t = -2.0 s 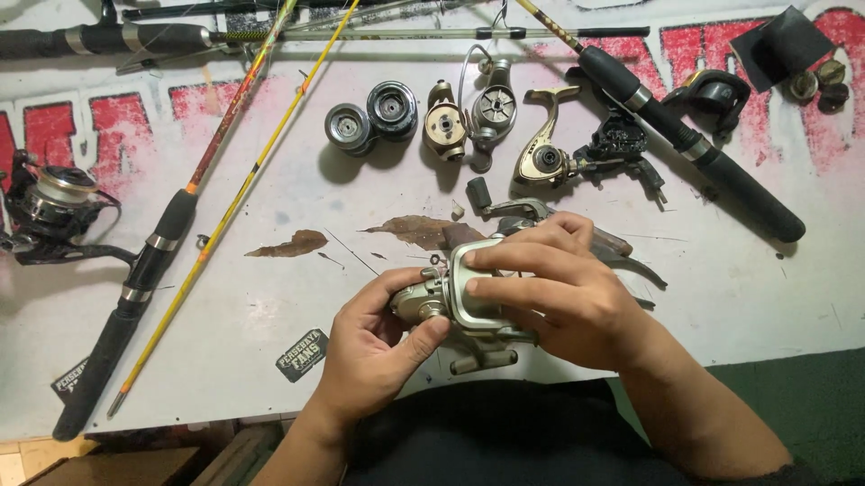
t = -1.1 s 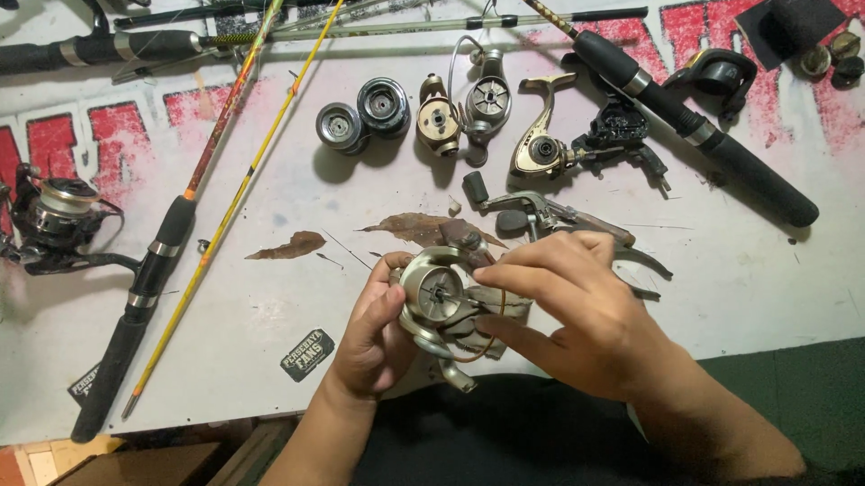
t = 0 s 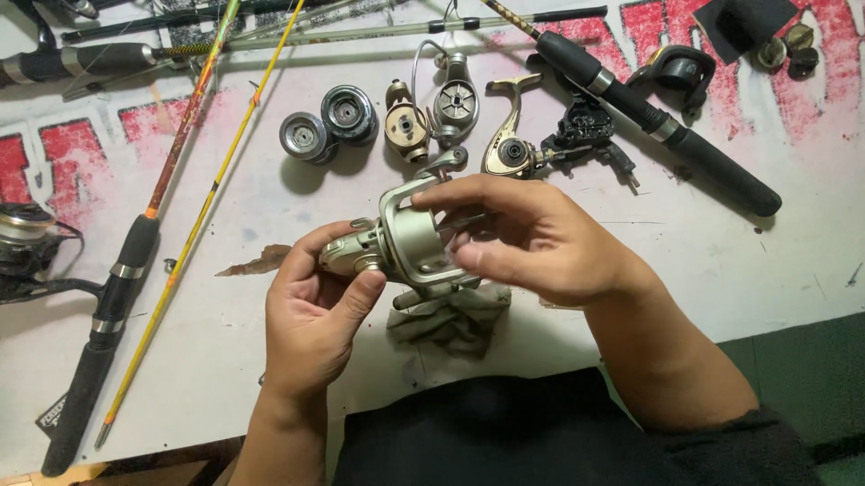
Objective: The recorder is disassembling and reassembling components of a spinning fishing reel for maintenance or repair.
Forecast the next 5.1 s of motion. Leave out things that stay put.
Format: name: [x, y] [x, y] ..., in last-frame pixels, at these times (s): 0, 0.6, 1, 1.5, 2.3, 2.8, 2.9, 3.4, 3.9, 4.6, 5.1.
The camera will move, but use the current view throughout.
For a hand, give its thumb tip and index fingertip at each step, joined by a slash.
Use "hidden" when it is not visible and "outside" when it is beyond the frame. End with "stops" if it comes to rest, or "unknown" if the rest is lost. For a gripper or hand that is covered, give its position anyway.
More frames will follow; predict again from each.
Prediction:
silver reel body with shaft: [351, 254] [381, 261] [385, 273] [396, 284] [395, 285] [385, 280] [386, 287] [399, 304] [405, 312] [414, 320] [411, 326]
silver rotor with gold bail wire: [416, 236] [447, 237] [451, 244] [463, 256] [460, 269] [454, 271] [454, 275] [465, 286] [468, 279] [473, 277] [477, 272]
left hand: [376, 276]/[352, 229] [406, 285]/[384, 239] [413, 292]/[387, 250] [422, 303]/[399, 261] [418, 306]/[404, 262] [409, 305]/[392, 257] [411, 311]/[397, 261] [424, 327]/[410, 282] [437, 334]/[412, 283] [450, 340]/[410, 294] [445, 342]/[400, 305]
right hand: [459, 253]/[420, 204] [457, 280]/[467, 222] [475, 286]/[496, 233] [490, 291]/[511, 216] [470, 257]/[471, 240] [466, 297]/[452, 233] [461, 303]/[454, 232] [471, 322]/[457, 262] [482, 317]/[451, 249] [489, 316]/[451, 252] [504, 302]/[465, 239]

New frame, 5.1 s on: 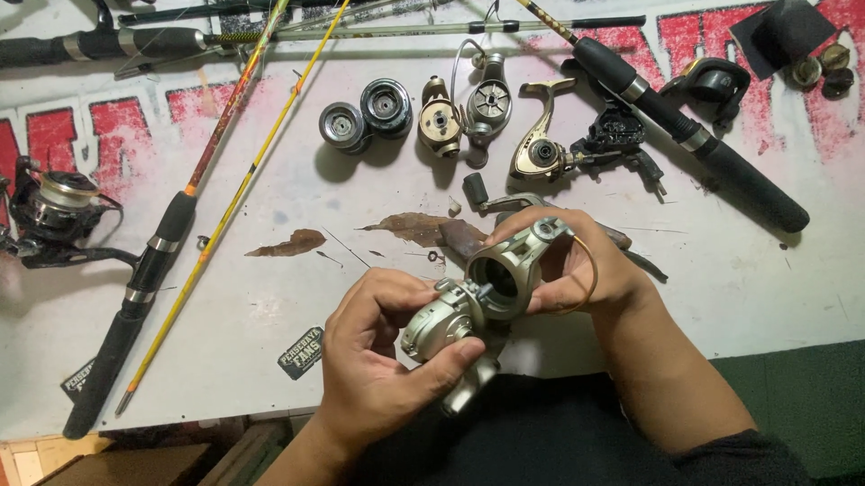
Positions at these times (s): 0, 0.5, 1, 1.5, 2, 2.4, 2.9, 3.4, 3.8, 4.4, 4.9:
silver reel body with shaft: [441, 325] [451, 327] [456, 326] [444, 315] [428, 305] [425, 299] [422, 299] [425, 301] [434, 301] [415, 302] [439, 328]
silver rotor with gold bail wire: [506, 275] [517, 280] [514, 283] [501, 280] [495, 287] [490, 282] [487, 288] [492, 293] [497, 281] [507, 277] [518, 281]
left hand: [473, 345]/[430, 304] [484, 353]/[442, 303] [495, 346]/[449, 302] [477, 340]/[439, 295] [456, 331]/[434, 281] [452, 323]/[435, 276] [454, 321]/[443, 276] [459, 324]/[447, 277] [466, 323]/[451, 278] [442, 325]/[420, 284] [479, 360]/[446, 301]
right hand: [532, 308]/[495, 241] [543, 309]/[498, 246] [537, 321]/[494, 247] [521, 327]/[491, 251] [499, 330]/[492, 268] [491, 327]/[499, 271] [491, 331]/[484, 257] [482, 333]/[480, 267] [497, 323]/[492, 255] [523, 316]/[506, 243] [544, 315]/[509, 240]

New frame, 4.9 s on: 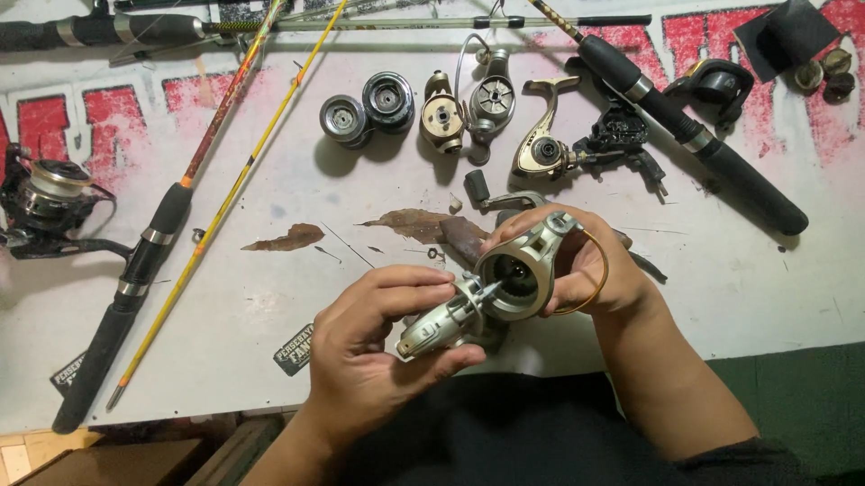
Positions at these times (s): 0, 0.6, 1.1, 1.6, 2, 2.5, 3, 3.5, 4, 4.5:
silver reel body with shaft: [439, 324] [448, 318] [461, 326] [437, 318] [424, 314] [404, 277] [377, 267] [392, 285] [421, 276] [419, 280]
silver rotor with gold bail wire: [519, 277] [501, 279] [501, 280] [483, 278] [480, 287] [465, 273] [422, 278] [424, 272] [488, 271] [504, 268]
left hand: [480, 356]/[446, 296] [490, 354]/[455, 287] [460, 331]/[478, 305] [442, 320]/[452, 296] [456, 343]/[437, 288] [428, 300]/[424, 255] [401, 299]/[392, 251] [378, 259]/[415, 242] [439, 297]/[435, 253] [435, 297]/[426, 260]
right hand: [545, 311]/[510, 235] [530, 317]/[499, 237] [531, 314]/[495, 252] [501, 316]/[502, 266] [488, 333]/[487, 277] [469, 305]/[472, 245] [478, 329]/[483, 249] [482, 325]/[488, 254] [482, 305]/[477, 238] [511, 302]/[502, 233]

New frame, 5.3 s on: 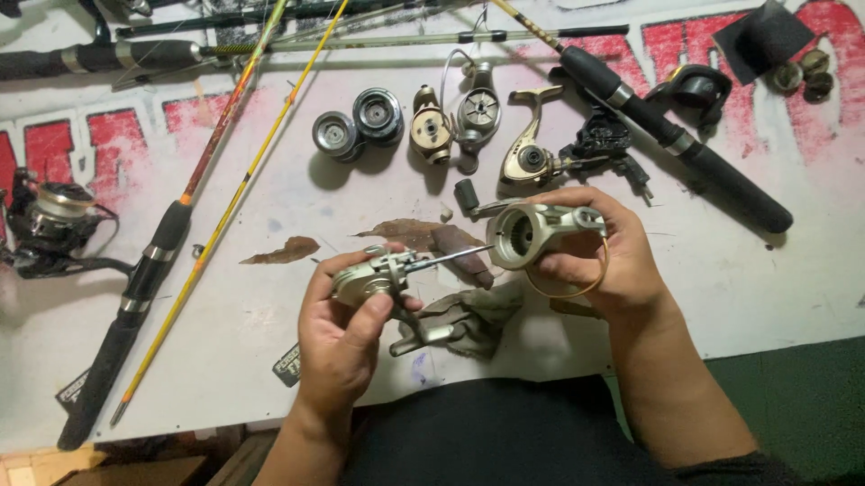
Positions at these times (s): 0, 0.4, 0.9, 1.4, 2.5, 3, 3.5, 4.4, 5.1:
silver reel body with shaft: [370, 282] [364, 256] [363, 277] [376, 292] [406, 310] [410, 313] [413, 315] [410, 315] [371, 289]
silver rotor with gold bail wire: [527, 236] [531, 238] [493, 253] [477, 264] [476, 251] stops
left hand: [383, 300]/[372, 264] [361, 272]/[360, 247] [387, 293]/[358, 260] [402, 305]/[368, 281] [441, 326]/[406, 283] [444, 324]/[413, 285] [447, 329]/[415, 287] [442, 330]/[413, 292] [390, 303]/[364, 250]
right hand: [540, 265]/[542, 205] [504, 266]/[509, 209] [506, 270]/[494, 238] [497, 267]/[483, 240] [450, 300]/[441, 284] [454, 308]/[440, 283] [452, 305]/[441, 283] [451, 315]/[445, 284] [548, 246]/[553, 215]

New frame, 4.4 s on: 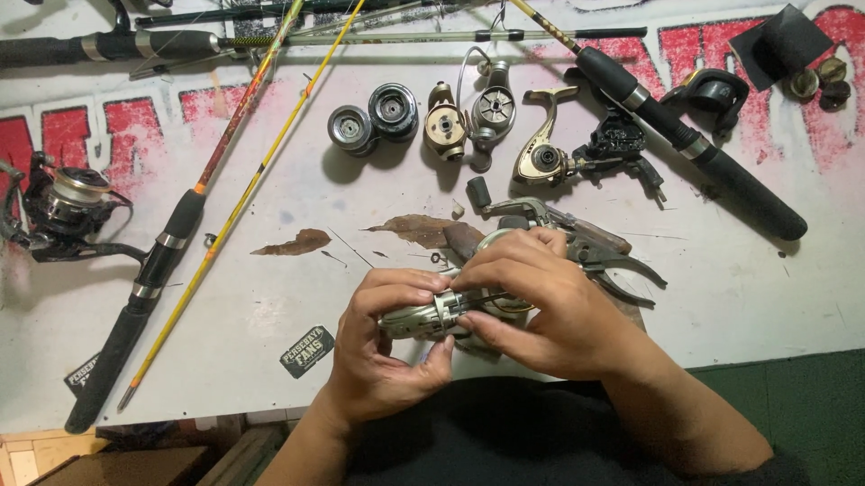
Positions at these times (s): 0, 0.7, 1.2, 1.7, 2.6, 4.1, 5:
silver reel body with shaft: [419, 319] [378, 290] [377, 283] [356, 265] [403, 325] [423, 303] [402, 280]
silver rotor with gold bail wire: [501, 274] [501, 274] [501, 274] [496, 267] [545, 284] [485, 285] [448, 278]
left hand: [451, 334]/[424, 295] [397, 304]/[373, 250] [380, 293]/[370, 245] [359, 267]/[347, 236] [441, 356]/[402, 291] [457, 326]/[441, 281] [419, 311]/[414, 259]
right hand: [460, 320]/[455, 288] [561, 252]/[568, 222] [552, 256]/[562, 226] [516, 283]/[498, 246] [575, 314]/[540, 242] [491, 334]/[482, 256] [453, 314]/[476, 275]

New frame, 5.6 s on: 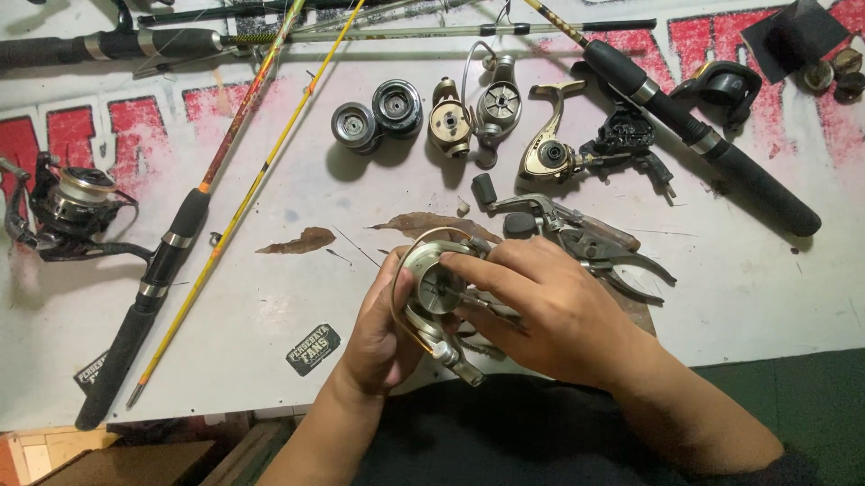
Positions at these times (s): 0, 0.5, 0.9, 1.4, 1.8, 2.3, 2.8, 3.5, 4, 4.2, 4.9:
silver reel body with shaft: [409, 300] [391, 271] [400, 276] [400, 274] [405, 280] [406, 279] [415, 286] [342, 287] [364, 297] [368, 298] [367, 278]
silver rotor with gold bail wire: [438, 283] [435, 275] [447, 279] [449, 281] [452, 278] [449, 283] [447, 287] [358, 271] [381, 282] [387, 282] [405, 271]
small dark rotor nut: [440, 253] [440, 253] [440, 253] [440, 253] [440, 253] [440, 253] [440, 253] [440, 253] [458, 259] [465, 262] [493, 272]
left hand: [406, 270]/[431, 258] [408, 280]/[405, 252] [421, 293]/[414, 257] [408, 288]/[408, 256] [428, 303]/[417, 260] [415, 286]/[418, 259] [408, 277]/[419, 264] [329, 282]/[341, 254] [340, 287]/[367, 254] [342, 288]/[373, 256] [392, 280]/[377, 255]
right hand: [460, 304]/[447, 261] [464, 291]/[459, 266] [472, 286]/[467, 276] [477, 287]/[459, 264] [468, 296]/[474, 258] [463, 306]/[464, 257] [451, 314]/[457, 269] [516, 262]/[517, 231] [450, 265]/[452, 267] [446, 264]/[447, 272] [497, 284]/[505, 259]

